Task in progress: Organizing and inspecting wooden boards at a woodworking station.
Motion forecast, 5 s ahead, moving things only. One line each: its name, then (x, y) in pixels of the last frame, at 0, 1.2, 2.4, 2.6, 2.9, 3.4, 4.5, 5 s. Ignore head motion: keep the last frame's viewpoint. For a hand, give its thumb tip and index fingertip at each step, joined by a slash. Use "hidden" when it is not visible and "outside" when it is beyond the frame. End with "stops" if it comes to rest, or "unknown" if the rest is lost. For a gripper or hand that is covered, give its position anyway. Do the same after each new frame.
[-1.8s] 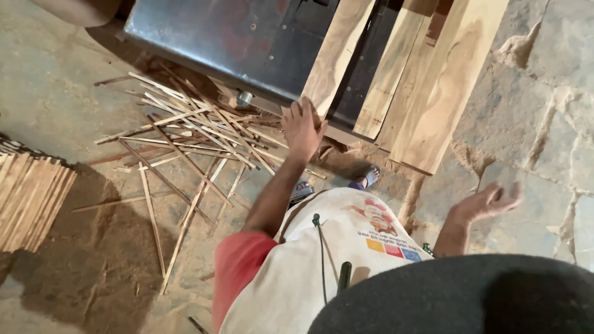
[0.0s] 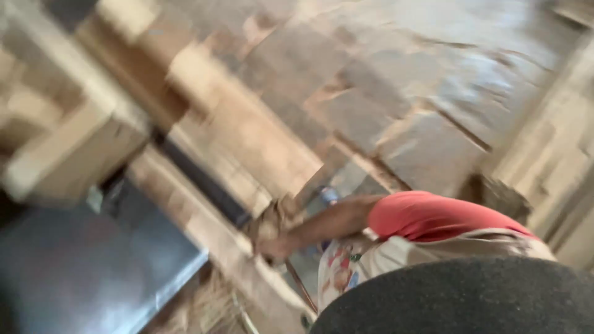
wooden board with wavy grain and pale edge: (218, 232) (245, 263) (244, 262) (244, 264) (241, 275) (239, 235) (218, 185) (233, 188)
left hand: (315, 317)/(294, 309) outside outside outside outside outside (232, 231)/(223, 223) (232, 211)/(225, 204)
right hand: (252, 263)/(265, 258) (261, 234)/(249, 241) (256, 203)/(247, 228) (251, 213)/(259, 209) (246, 229)/(231, 193) (273, 233)/(258, 199) (279, 178)/(290, 141) (283, 171)/(292, 137)

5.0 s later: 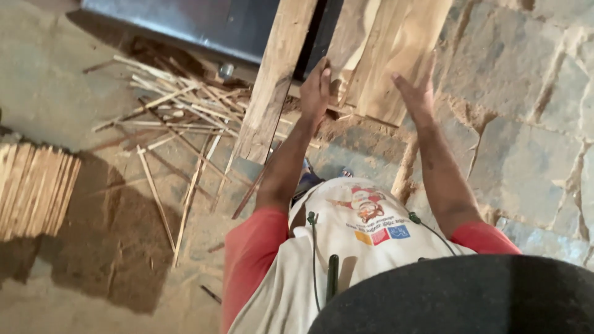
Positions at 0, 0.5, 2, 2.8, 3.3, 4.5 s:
wooden board with wavy grain and pale edge: (353, 45) (342, 57) hidden hidden hidden hidden
wooden board with a dark knot streak: (277, 74) (275, 85) (335, 88) (345, 10) (360, 1) (358, 0)
left hand: (327, 69)/(325, 59) (278, 137)/(244, 105) (259, 214)/(262, 201) (300, 82)/(301, 83) (309, 76)/(300, 76) (348, 97)/(328, 67)
right hand: (394, 75)/(435, 50) (366, 124)/(380, 109) (343, 95)/(337, 85) (382, 101)/(410, 74) (381, 103)/(416, 75) (386, 104)/(422, 74)

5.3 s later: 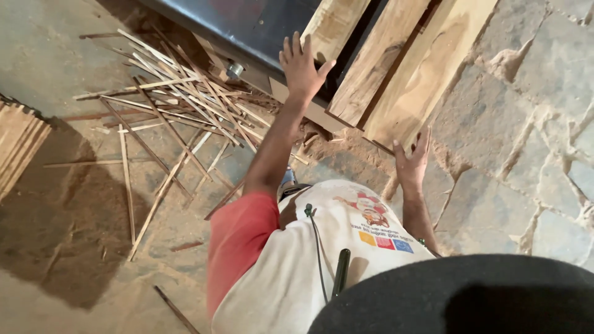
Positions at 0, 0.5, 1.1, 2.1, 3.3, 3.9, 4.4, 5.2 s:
wooden board with a dark knot streak: (381, 56) (381, 56) (381, 56) (381, 56) (397, 26) (384, 20) (314, 71) (323, 123)
pale wide board with brown saw marks: (336, 26) (318, 45) (302, 78) (320, 99) (456, 115) (450, 93) (419, 101) (430, 81)
left hand: (332, 57)/(306, 33) (319, 93)/(290, 55) (297, 156)/(267, 115) (250, 234)/(224, 199) (379, 73)/(366, 38) (357, 89)/(342, 42) (255, 186)/(232, 138) (248, 288)/(222, 240)
right hand: (394, 141)/(427, 123) (393, 138)/(432, 120) (312, 149)/(311, 139) (298, 137)/(287, 136) (421, 150)/(439, 127) (404, 144)/(413, 123) (391, 142)/(396, 117) (363, 156)/(361, 139)

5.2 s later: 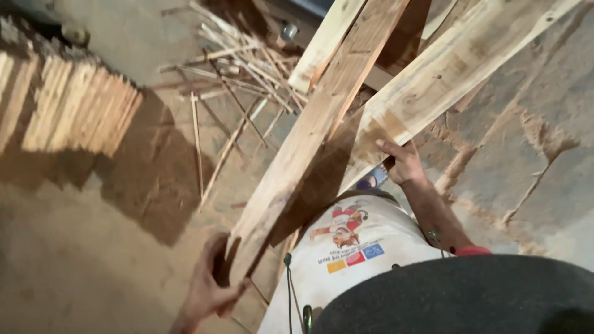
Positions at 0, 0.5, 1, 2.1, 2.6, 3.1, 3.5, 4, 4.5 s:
wooden board with a dark knot streak: (320, 121) (335, 83) (329, 49) (334, 45) (338, 21) (322, 36) (323, 55) (332, 67) (301, 125)
pale wide board with brown saw marks: (432, 82) (467, 120) (382, 142) (447, 69) (506, 25) (478, 20) (503, 41) stops
narrow pale wooden slat: (325, 42) (325, 42) (325, 42) (325, 42) (325, 42) (325, 42) (325, 42) (398, 43) (401, 47)
left hand: (248, 280)/(228, 235) (276, 210)/(251, 170) (288, 161)/(269, 127) (276, 154)/(265, 115) (271, 155)/(258, 118) (268, 164)/(254, 129) (272, 167)/(259, 130) (263, 210)/(248, 168) (221, 249)/(217, 244)
right hand: (383, 144)/(383, 123) (386, 144)/(386, 126) (395, 155)/(401, 133) (417, 105)/(418, 91) (414, 108)/(417, 99) (408, 87)/(409, 91) (363, 84)/(363, 88) (341, 93)/(341, 89) (298, 160)/(307, 142)

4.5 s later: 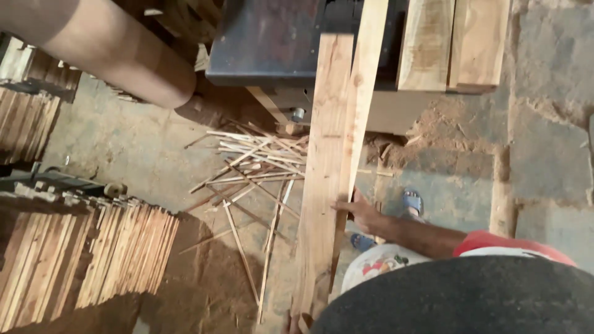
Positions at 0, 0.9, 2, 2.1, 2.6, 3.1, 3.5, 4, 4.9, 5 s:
wooden board with a dark knot streak: (325, 172) (404, 101) (377, 74) (376, 72) (378, 83) (414, 70) (400, 67) (430, 62) (438, 72) (438, 72)
narrow pale wooden slat: (364, 83) (362, 110) outside outside outside hidden hidden hidden hidden hidden
narrow tan wooden slat: hidden hidden (317, 32) (317, 32) (317, 32) (317, 32) (317, 32) (326, 84) (332, 114) (334, 136)
left hand: (299, 314)/(293, 310) (333, 223)/(320, 217) (322, 192)/(326, 201) (325, 189)/(329, 198) (337, 203)/(339, 210) (368, 173)/(367, 180) (380, 152)/(380, 156) (343, 152)/(317, 136) (328, 196)/(320, 188) (332, 205)/(323, 198)
right hand: (333, 202)/(336, 184) (439, 72)/(405, 75) outside/(577, 39) outside/(561, 56) outside unknown

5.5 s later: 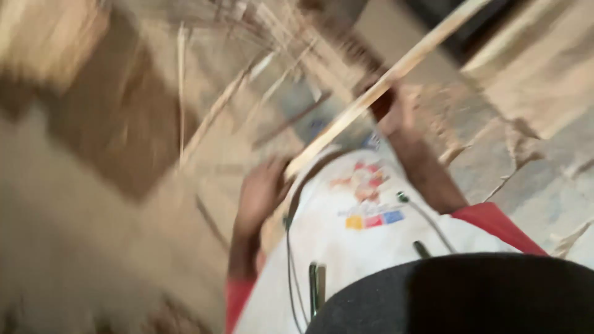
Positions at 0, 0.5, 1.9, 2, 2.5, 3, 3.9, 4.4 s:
wooden board with a dark knot streak: (509, 84) (509, 84) (499, 69) (496, 66) (495, 64) (460, 97) (477, 73) (503, 79)
pale wide board with brown saw marks: (533, 51) (533, 51) (536, 17) (517, 24) (488, 32) (466, 64) (456, 34) (469, 43)
narrow tan wooden slat: (382, 85) (451, 19) hidden hidden hidden hidden hidden hidden
left hand: (298, 182)/(294, 162) (335, 133)/(340, 126) (433, 107)/(434, 66) (443, 126)/(445, 79) (443, 125)/(448, 83) (439, 114)/(446, 82) (418, 70)/(416, 34) (441, 103)/(430, 64)
right hand: (394, 79)/(382, 79) (463, 37)/(475, 9) (460, 129)/(513, 97) (494, 109)/(553, 90) (503, 98)/(550, 81) (494, 98)/(508, 90) (510, 87)/(533, 65) (511, 93)/(530, 74)

